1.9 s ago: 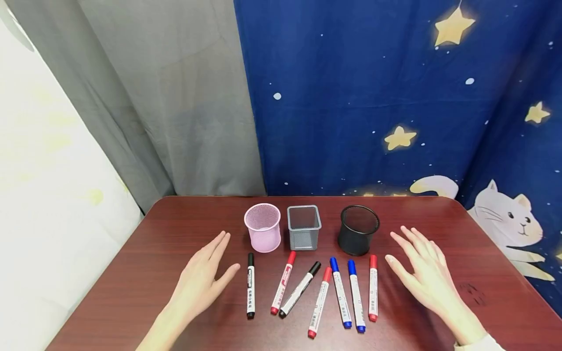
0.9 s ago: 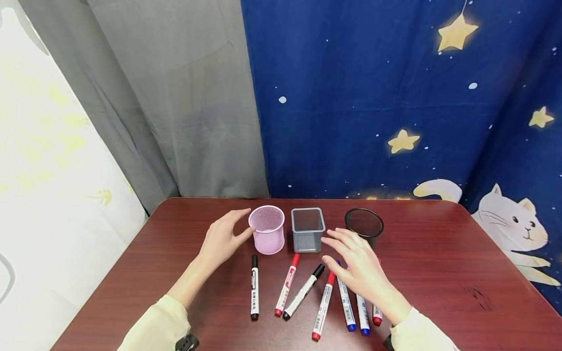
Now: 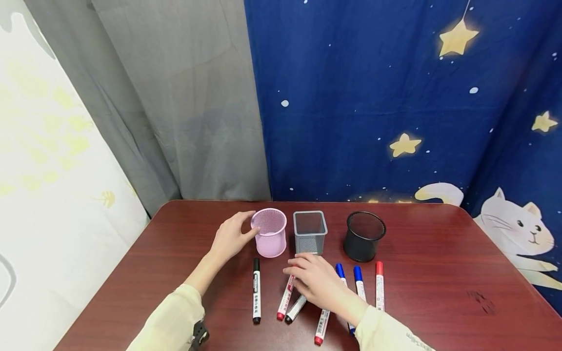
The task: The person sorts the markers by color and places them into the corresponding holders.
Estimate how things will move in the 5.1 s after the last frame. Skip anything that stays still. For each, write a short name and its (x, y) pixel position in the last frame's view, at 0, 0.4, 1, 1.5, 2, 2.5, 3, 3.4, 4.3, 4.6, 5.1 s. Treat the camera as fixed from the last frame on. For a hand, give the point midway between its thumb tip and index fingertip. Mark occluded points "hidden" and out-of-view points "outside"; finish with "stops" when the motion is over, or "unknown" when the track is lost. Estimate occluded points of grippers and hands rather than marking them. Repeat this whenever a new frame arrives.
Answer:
red-capped white marker: (289, 289) (289, 289) (289, 289) (288, 289) (286, 289) (282, 291) (281, 293) (282, 279) (289, 242) (288, 232) (284, 218)
right hand: (283, 278) (279, 291) (283, 298) (281, 299) (277, 298) (271, 299) (268, 299) (274, 277) (283, 234) (282, 225) (277, 209)

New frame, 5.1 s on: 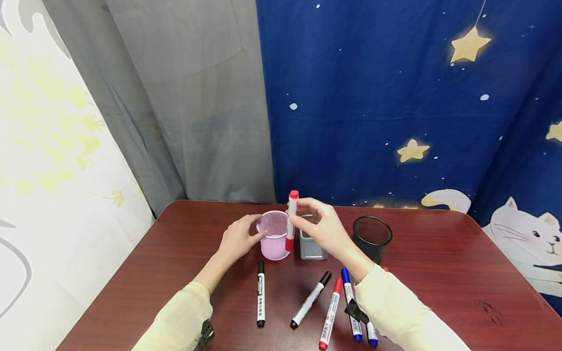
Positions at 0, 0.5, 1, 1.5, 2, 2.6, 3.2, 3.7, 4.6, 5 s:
red-capped white marker: (292, 221) (285, 209) (282, 202) (279, 199) (278, 204) (277, 231) stops
right hand: (285, 212) (278, 200) (275, 193) (272, 190) (271, 196) (278, 198) (289, 203) (296, 218) (309, 253) (320, 273)

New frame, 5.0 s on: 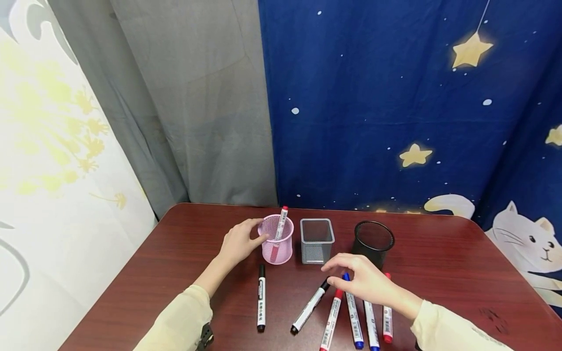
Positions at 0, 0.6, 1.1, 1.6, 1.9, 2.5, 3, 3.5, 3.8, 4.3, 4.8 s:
red-capped white marker: (333, 317) (333, 317) (333, 317) (332, 318) (332, 318) (331, 318) (331, 318) (329, 321) (326, 325) (321, 330) (318, 333)
right hand: (321, 276) (325, 302) (327, 322) (326, 334) (323, 333) (322, 331) (320, 332) (316, 332) (313, 336) (311, 338) (305, 341)

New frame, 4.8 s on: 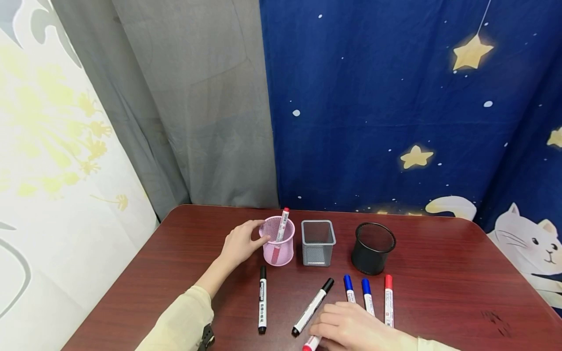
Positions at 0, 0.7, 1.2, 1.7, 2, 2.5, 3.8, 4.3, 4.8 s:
red-capped white marker: (319, 334) (311, 341) (303, 339) (302, 319) (302, 306) (303, 283) (298, 229) (292, 220) (285, 212)
right hand: (306, 342) (295, 349) (294, 338) (294, 317) (294, 304) (296, 280) (291, 224) (285, 214) (278, 206)

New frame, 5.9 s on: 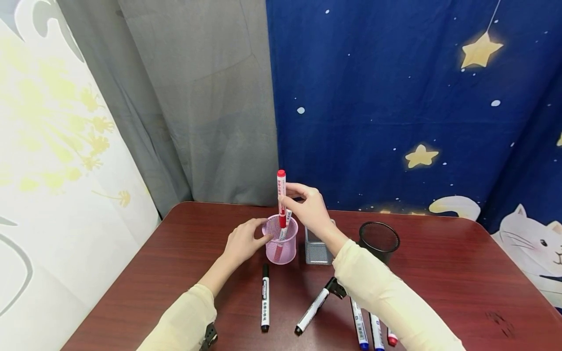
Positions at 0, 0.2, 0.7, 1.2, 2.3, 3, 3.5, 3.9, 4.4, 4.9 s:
red-capped white marker: (282, 199) (282, 200) (280, 205) (279, 232) stops
right hand: (275, 192) (276, 193) (274, 198) (282, 200) (293, 213) (297, 232) (302, 242) (307, 248) (317, 256) (329, 265)

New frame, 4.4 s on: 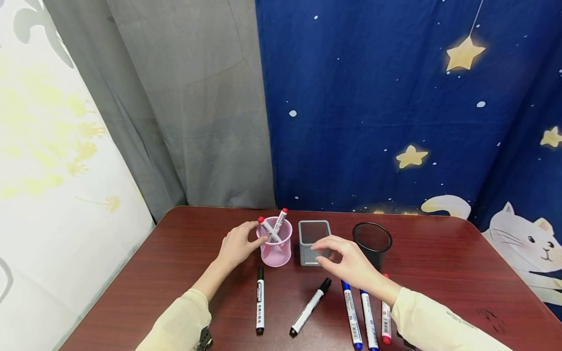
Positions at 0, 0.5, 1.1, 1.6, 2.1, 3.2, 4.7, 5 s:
right hand: (310, 256) (321, 265) (335, 278) (349, 294) (364, 307) (378, 322) (374, 321) (371, 319)

